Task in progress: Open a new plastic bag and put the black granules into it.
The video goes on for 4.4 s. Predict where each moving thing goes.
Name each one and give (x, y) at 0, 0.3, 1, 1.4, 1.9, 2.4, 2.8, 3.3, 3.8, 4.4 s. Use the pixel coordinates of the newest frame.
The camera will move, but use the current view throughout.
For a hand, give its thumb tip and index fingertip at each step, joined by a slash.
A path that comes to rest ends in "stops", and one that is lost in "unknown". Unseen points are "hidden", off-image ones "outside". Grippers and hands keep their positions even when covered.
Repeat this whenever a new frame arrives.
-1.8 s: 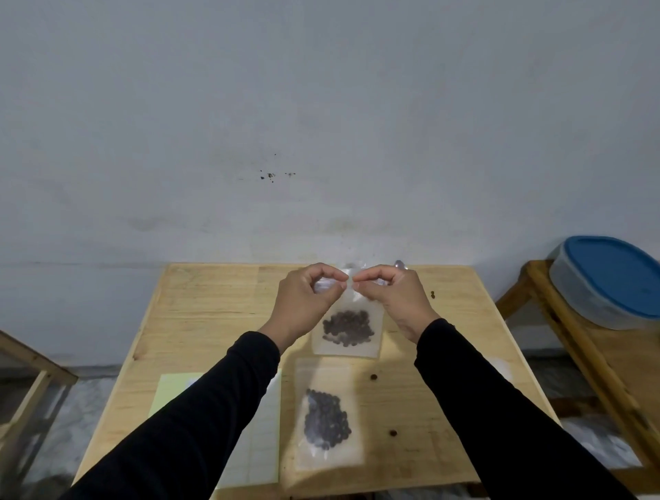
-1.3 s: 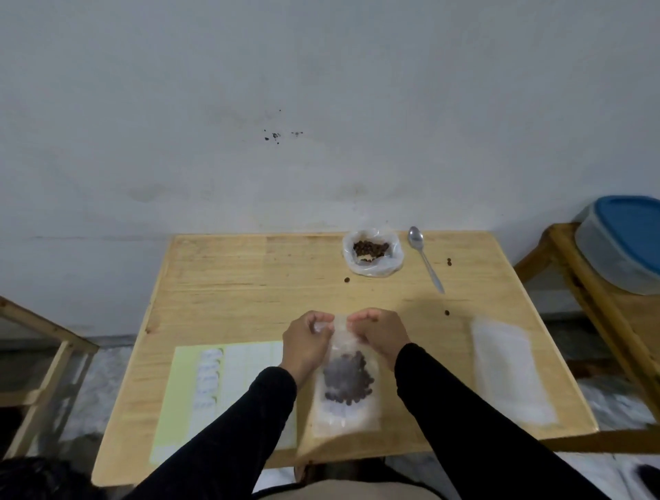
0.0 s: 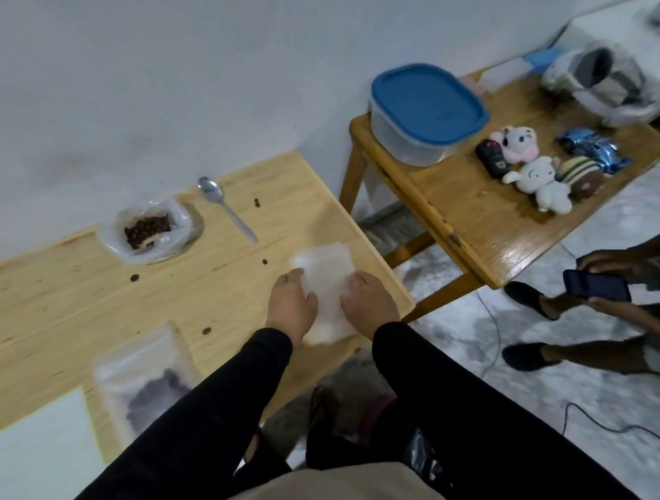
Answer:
clear zip bag: (328, 293) (333, 288) (175, 257) outside outside outside (3, 218) (21, 222) (23, 236) (11, 266)
left hand: (310, 289)/(298, 266) (311, 278)/(303, 262) (184, 237)/(177, 222) (44, 260)/(12, 242) (1, 240)/(40, 238) (42, 218)/(50, 220) (69, 211)/(80, 218) (87, 224)/(87, 240) (69, 239)/(72, 260) (131, 276)/(35, 213)
right hand: (341, 293)/(351, 278) (346, 281)/(352, 275) (232, 209)/(225, 190) (44, 281)/(46, 252) (17, 262)/(19, 234) (44, 233)/(41, 216) (79, 213)/(69, 198) (102, 222)/(95, 221) (122, 205)/(103, 208) (93, 242)/(53, 246)

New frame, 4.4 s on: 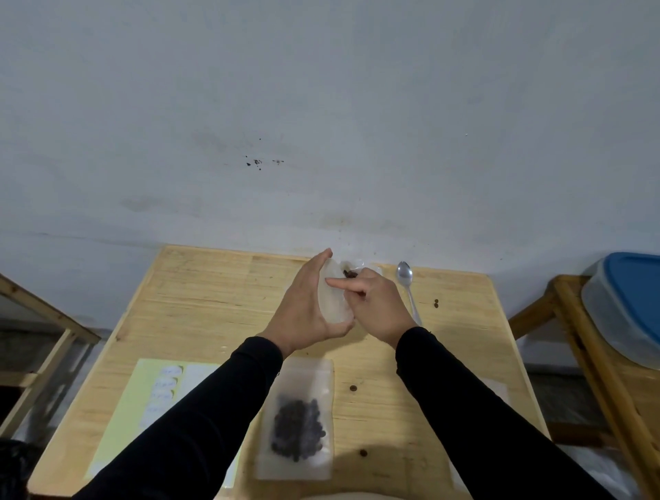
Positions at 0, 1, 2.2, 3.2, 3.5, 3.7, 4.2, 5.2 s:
clear zip bag: (333, 292) (327, 302) (326, 303) (326, 293) (330, 291) (331, 291) (334, 291) (338, 291)
metal spoon: (408, 288) (409, 289) (375, 280) (384, 273) (373, 264) (383, 269) (377, 285) (379, 280)
left hand: (354, 322)/(329, 252) (343, 323)/(320, 272) (351, 311)/(322, 275) (351, 304)/(321, 266) (353, 304)/(321, 267) (354, 303)/(321, 268) (354, 302)/(324, 267) (357, 304)/(328, 267)
right hand: (347, 287)/(326, 277) (418, 320)/(414, 310) (382, 286)/(376, 286) (414, 267)/(398, 269) (400, 259)/(386, 260) (401, 266)/(390, 266) (397, 282)/(384, 282) (401, 287)/(389, 282)

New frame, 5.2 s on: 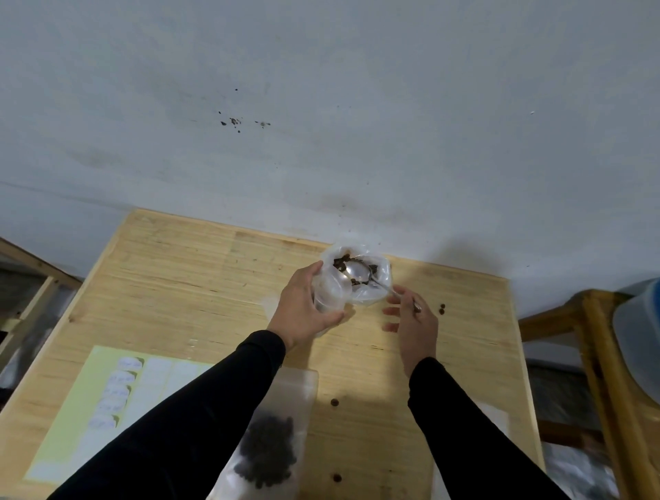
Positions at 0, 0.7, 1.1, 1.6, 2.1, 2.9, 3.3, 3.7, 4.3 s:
clear zip bag: (329, 291) (329, 291) (328, 287) (333, 285) (328, 297) (335, 290) (308, 300) (257, 336) (246, 350)
metal spoon: (379, 283) (384, 288) (392, 276) (398, 281) (423, 299) (412, 296) stops
left hand: (350, 311)/(322, 260) (352, 307)/(325, 257) (351, 307)/(322, 254) (358, 307)/(325, 252) (348, 319)/(317, 266) (359, 317)/(325, 253) (326, 294)/(300, 231) (251, 262)/(242, 234) (240, 288)/(240, 290)
right hand: (405, 295)/(392, 287) (408, 294)/(393, 287) (428, 285)/(412, 280) (439, 292)/(420, 284) (436, 330)/(436, 320) (377, 287)/(372, 288) (331, 269)/(322, 273) (325, 279)/(326, 262) (298, 297)/(286, 299)

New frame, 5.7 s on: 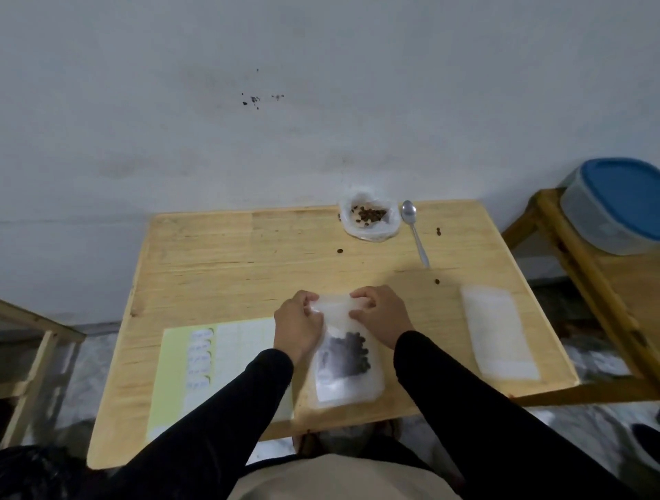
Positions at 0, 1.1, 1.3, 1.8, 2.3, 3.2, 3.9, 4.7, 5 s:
clear zip bag: (498, 332) (498, 332) (533, 322) (558, 333) (548, 335) (453, 217) (383, 206) (426, 200) (423, 194)
left hand: (318, 312)/(317, 297) (483, 320)/(469, 295) (488, 323)/(474, 299) (489, 310)/(480, 294) (481, 295)/(468, 276) (413, 220)/(408, 205) (365, 209)/(367, 213) (391, 209)/(397, 207) (380, 204)/(381, 204)
right hand: (350, 309)/(351, 294) (497, 335)/(516, 311) (499, 338)/(513, 312) (527, 309)/(527, 291) (522, 305)/(522, 283) (425, 217)/(416, 207) (371, 224)/(364, 223) (402, 212)/(404, 209) (404, 209)/(386, 199)

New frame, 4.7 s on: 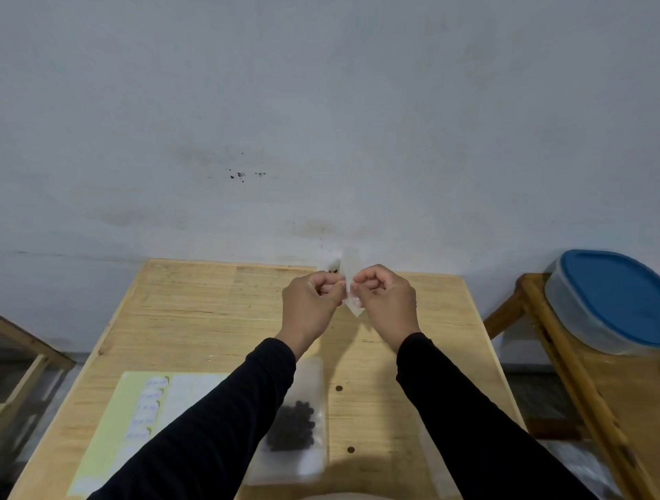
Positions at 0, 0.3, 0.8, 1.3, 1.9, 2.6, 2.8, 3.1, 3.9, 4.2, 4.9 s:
clear zip bag: (351, 283) (350, 279) (329, 294) (322, 303) (320, 305) (324, 304) (326, 305) (338, 308) (340, 307) (340, 304) (340, 301)
metal spoon: (388, 292) (388, 292) (388, 292) (388, 292) (386, 295) (392, 280) (380, 270) (374, 260) (371, 287) (376, 279) (374, 272)
left hand: (343, 282)/(347, 282) (333, 277)/(334, 277) (345, 319)/(330, 256) (337, 319)/(321, 276) (335, 311)/(309, 277) (338, 312)/(310, 276) (340, 313)/(312, 278) (351, 318)/(323, 281) (354, 312)/(330, 279) (354, 310)/(329, 279) (353, 306)/(323, 274)
right hand: (355, 286)/(355, 284) (360, 283)/(340, 273) (346, 290)/(327, 277) (347, 293)/(334, 288) (393, 314)/(394, 304) (393, 285)/(381, 272) (378, 269)/(374, 271) (385, 251)/(379, 254) (382, 280)/(375, 282) (393, 274)/(384, 274) (395, 263)/(385, 267)

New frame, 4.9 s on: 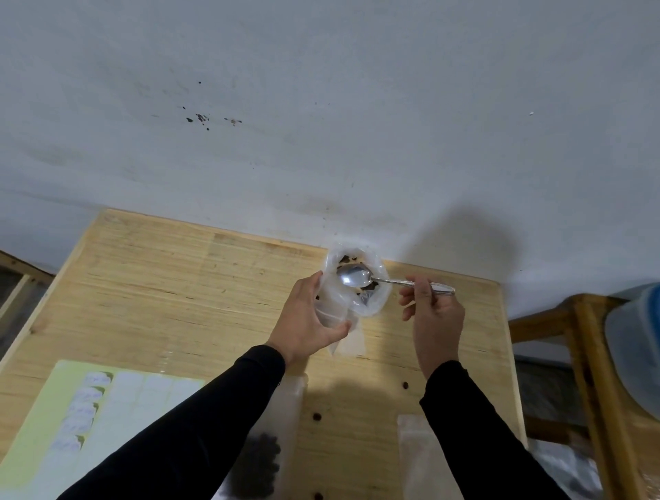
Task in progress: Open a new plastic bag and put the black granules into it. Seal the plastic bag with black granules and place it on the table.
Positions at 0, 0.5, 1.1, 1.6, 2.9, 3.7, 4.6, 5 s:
clear zip bag: (337, 309) (336, 309) (335, 308) (337, 305) (339, 309) (336, 307) (330, 301) (325, 301)
metal spoon: (390, 280) (393, 288) (384, 295) (383, 290) (404, 292) (401, 278) (376, 300) (417, 306)
left hand: (353, 322)/(321, 267) (354, 323)/(327, 269) (353, 318)/(328, 266) (357, 319)/(326, 262) (359, 320)/(339, 268) (355, 320)/(331, 264) (351, 309)/(321, 252) (347, 312)/(316, 254)
right hand: (421, 278)/(406, 280) (410, 294)/(400, 289) (403, 300)/(394, 296) (416, 287)/(399, 289) (424, 281)/(409, 290) (433, 276)/(417, 276) (392, 330)/(388, 318) (418, 326)/(420, 319)

